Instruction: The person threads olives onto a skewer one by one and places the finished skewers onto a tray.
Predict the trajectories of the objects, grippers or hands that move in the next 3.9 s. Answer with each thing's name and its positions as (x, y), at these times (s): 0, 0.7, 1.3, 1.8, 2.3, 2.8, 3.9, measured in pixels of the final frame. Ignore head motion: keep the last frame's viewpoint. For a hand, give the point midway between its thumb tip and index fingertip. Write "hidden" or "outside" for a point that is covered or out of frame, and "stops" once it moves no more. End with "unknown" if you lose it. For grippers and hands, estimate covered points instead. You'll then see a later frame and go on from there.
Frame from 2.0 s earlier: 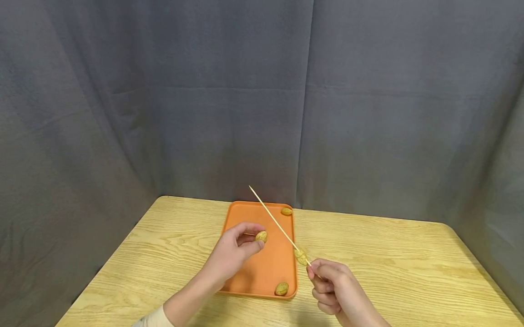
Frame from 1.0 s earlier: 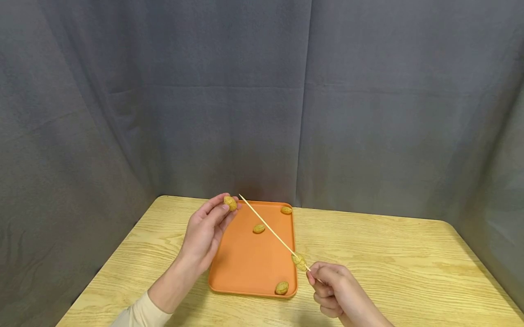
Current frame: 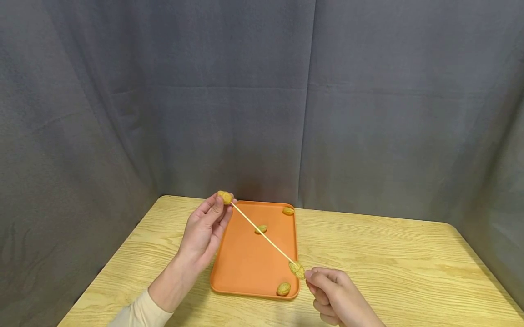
green olive: (225, 197) (226, 198) (227, 202) (230, 205) (234, 207) (236, 210) (254, 225)
left hand: (227, 194) (228, 195) (231, 198) (233, 203) (236, 206) (239, 207) (254, 221)

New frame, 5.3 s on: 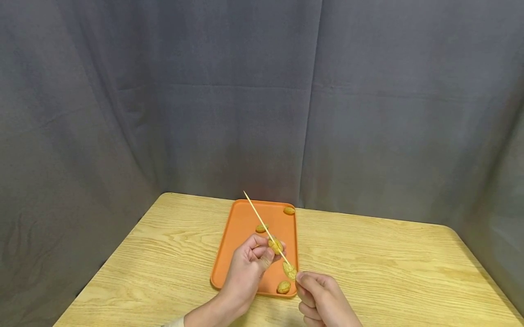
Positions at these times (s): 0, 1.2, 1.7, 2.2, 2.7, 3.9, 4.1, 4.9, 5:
wooden skewer: (269, 234) (274, 233) (282, 229) (291, 223) (289, 222) (291, 222) (291, 222) (288, 225) (286, 226)
green olive: (290, 271) (293, 267) (299, 262) (299, 252) (299, 251) (302, 251) (302, 251) (301, 255) (300, 257)
green olive: (276, 246) (284, 250) (289, 244) (295, 233) (293, 232) (295, 233) (295, 233) (293, 237) (292, 239)
green olive: (283, 287) (283, 287) (283, 287) (283, 287) (288, 285) (282, 268) (280, 256) (265, 227) (263, 223)
left hand: (277, 241) (282, 243) (285, 243) (284, 253) (289, 275) (285, 262) (283, 251) (265, 220) (262, 216)
right hand: (299, 278) (304, 273) (308, 269) (302, 263) (301, 264) (306, 264) (306, 264) (306, 268) (306, 269)

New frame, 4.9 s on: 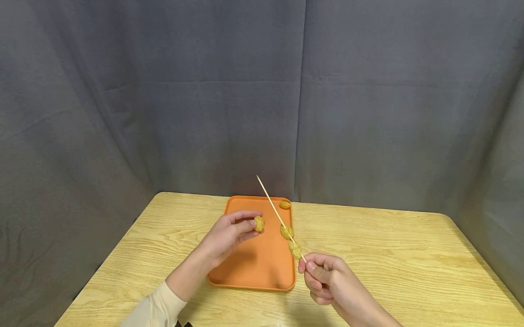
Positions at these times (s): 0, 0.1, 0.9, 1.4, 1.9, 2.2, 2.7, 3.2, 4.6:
wooden skewer: (282, 221) (280, 222) (264, 237) (264, 237) (264, 236) (265, 236) (265, 236) (267, 237) (272, 229)
green olive: (295, 250) (295, 251) (285, 266) (285, 266) (286, 267) (286, 266) (286, 267) (286, 268) (287, 262)
green olive: (287, 233) (286, 234) (273, 249) (274, 249) (273, 250) (273, 249) (274, 250) (274, 250) (277, 244)
green olive: (259, 223) (257, 220) (230, 194) (230, 193) (231, 191) (232, 192) (236, 194) (239, 196) (263, 217)
left hand: (259, 216) (257, 212) (232, 189) (230, 187) (231, 186) (233, 188) (237, 190) (241, 192) (263, 211)
right hand: (300, 263) (300, 264) (294, 276) (295, 276) (295, 277) (295, 276) (295, 277) (295, 279) (294, 274)

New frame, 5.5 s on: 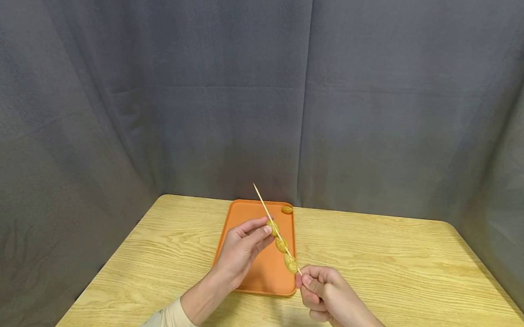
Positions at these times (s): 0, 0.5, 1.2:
left hand: (272, 221) (268, 217) (262, 202)

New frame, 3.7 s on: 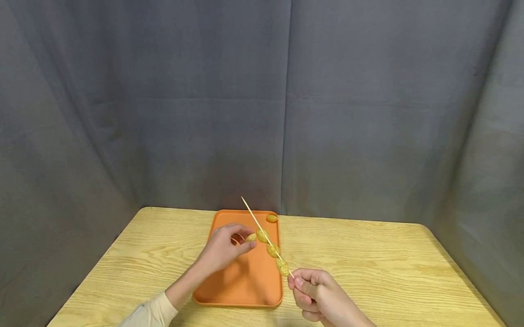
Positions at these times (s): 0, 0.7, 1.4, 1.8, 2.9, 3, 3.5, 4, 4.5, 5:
wooden skewer: (268, 238) (267, 239) (262, 243) (257, 246) stops
green olive: (282, 267) (282, 268) (279, 272) (276, 276) stops
green olive: (273, 251) (272, 251) (268, 255) (265, 260) stops
green olive: (262, 236) (262, 237) (257, 240) (253, 245) (253, 245) (253, 244) (251, 246) stops
green olive: (251, 237) (247, 232) (231, 212) (223, 204) (220, 204) (221, 203) (221, 200) (222, 201) (222, 202) (226, 205)
left hand: (257, 234) (252, 230) (231, 206) (225, 199) (224, 195) (225, 194) (223, 195) (225, 196) (224, 196) (228, 201)
right hand: (291, 278) (290, 278) (288, 282) (285, 287) stops

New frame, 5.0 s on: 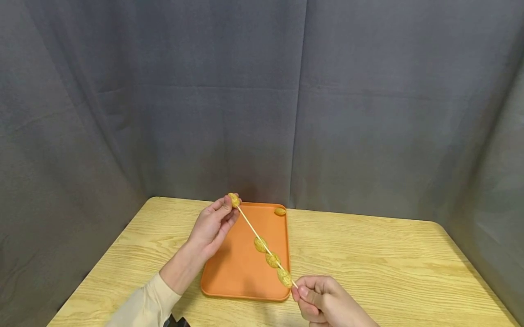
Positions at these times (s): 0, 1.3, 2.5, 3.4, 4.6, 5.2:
green olive: (234, 200) (242, 205) (247, 208) (257, 217) (262, 224) (262, 226)
left hand: (236, 195) (244, 201) (248, 204) (258, 212) (262, 217) (263, 219)

